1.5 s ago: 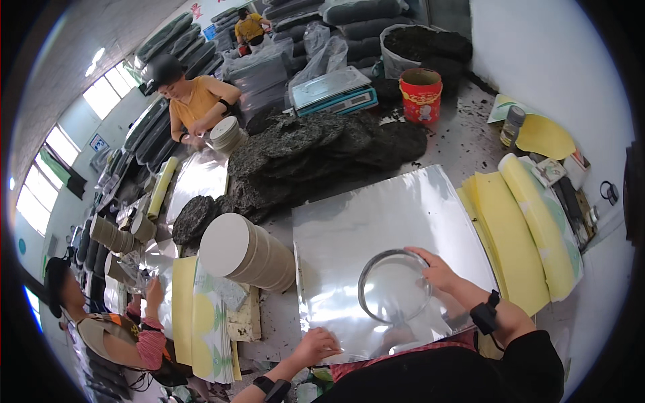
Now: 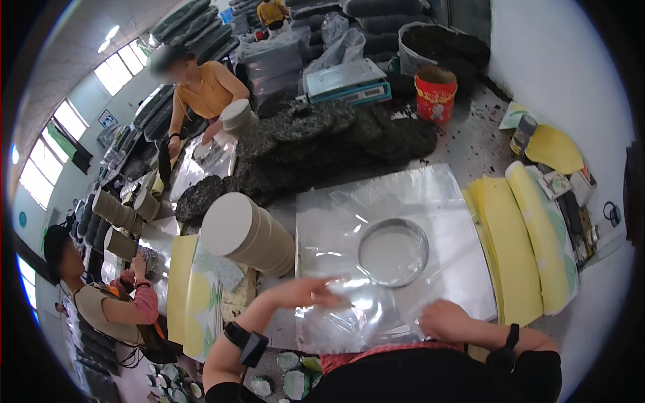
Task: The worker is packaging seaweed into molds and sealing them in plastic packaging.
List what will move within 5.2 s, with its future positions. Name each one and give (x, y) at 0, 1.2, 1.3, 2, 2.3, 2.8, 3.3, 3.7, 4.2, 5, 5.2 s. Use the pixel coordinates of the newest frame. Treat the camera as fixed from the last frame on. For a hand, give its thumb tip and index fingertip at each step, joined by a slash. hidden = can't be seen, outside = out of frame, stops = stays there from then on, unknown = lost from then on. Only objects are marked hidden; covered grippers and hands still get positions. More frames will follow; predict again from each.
clear plastic sheet: (378, 270) (386, 262) (386, 262) (386, 262) (386, 262) (386, 262) (386, 262) (386, 262) (386, 262) (384, 258) (387, 251)
round dark seaweed cake: hidden (365, 180) (370, 198) (445, 190) (468, 207) (398, 210) (392, 252) (394, 262) (390, 249) (391, 257) (393, 251)
round cardboard disc: (227, 224) (227, 224) (227, 224) (282, 204) (393, 248) (387, 265) hidden hidden hidden hidden hidden
left hand: (336, 300)/(347, 275) (336, 211)/(338, 199) (333, 221)/(334, 209) (283, 248)/(287, 225) (412, 269)/(416, 235) (376, 242)/(380, 235) (376, 260)/(375, 228) (390, 292)/(393, 240) (382, 282)/(379, 279) (338, 226)/(331, 205) (343, 219)/(341, 207)
right hand: (424, 326)/(424, 308) (400, 140)/(413, 122) (391, 160)/(395, 140) (481, 200)/(480, 187) (496, 221)/(497, 204) (450, 199)/(453, 166) (398, 257)/(390, 235) (402, 291)/(395, 255) (397, 276)/(375, 239) (394, 283)/(372, 246) (395, 278)/(375, 240)

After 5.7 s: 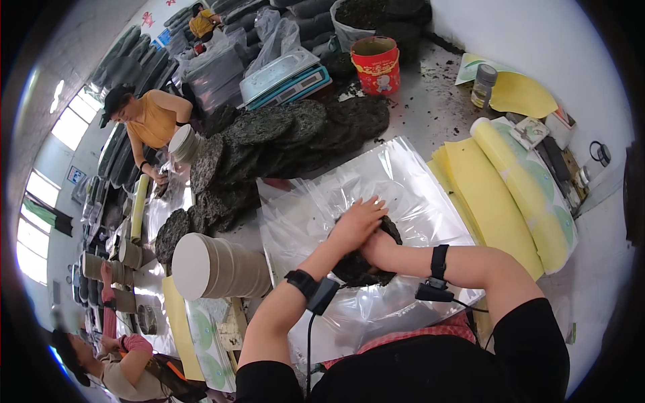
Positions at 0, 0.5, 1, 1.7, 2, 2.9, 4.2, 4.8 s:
clear plastic sheet: (365, 247) (360, 246) (356, 257) (370, 248) (369, 245) (359, 240) (371, 260) (370, 254)
round dark seaweed cake: (365, 249) (366, 248) (364, 243) (366, 250) (368, 248) (370, 251) (370, 261) (369, 255)
left hand: (377, 227)/(385, 208) (343, 183)/(337, 178) (267, 256)/(246, 243) (388, 263)/(380, 272) (389, 262)/(381, 255) (334, 263)/(319, 248) (380, 260)/(374, 233) (389, 250)/(373, 225)
right hand: (370, 265)/(360, 244) (374, 272)/(350, 240) (376, 264)/(350, 232) (366, 239)/(358, 237) (370, 258)/(362, 246) (376, 255)/(368, 247) (390, 267)/(379, 244) (394, 227)/(393, 202)

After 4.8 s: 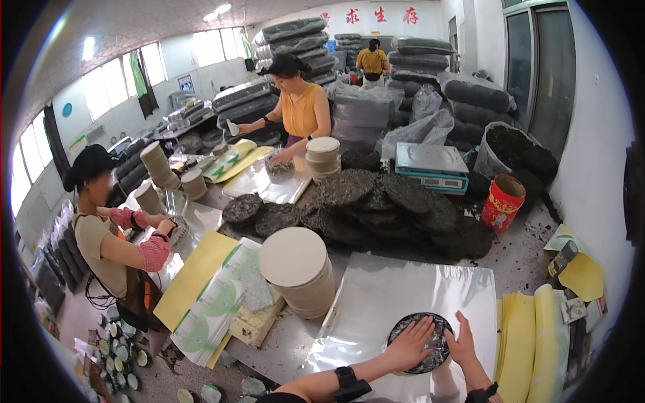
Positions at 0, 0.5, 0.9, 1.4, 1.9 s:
yellow-backed label sheet: (547, 343) (547, 344) (518, 363) (509, 363) (509, 363)
round green label sticker: hidden hidden (548, 395) (546, 395) (539, 355)
left hand: (430, 349)/(433, 323) (426, 352)/(431, 329) (417, 349)/(425, 325) (412, 346)/(422, 323) (422, 348)/(429, 322)
right hand: (445, 334)/(457, 314) (545, 345)/(551, 339) (505, 385)/(516, 376) outside (532, 376)/(545, 356)

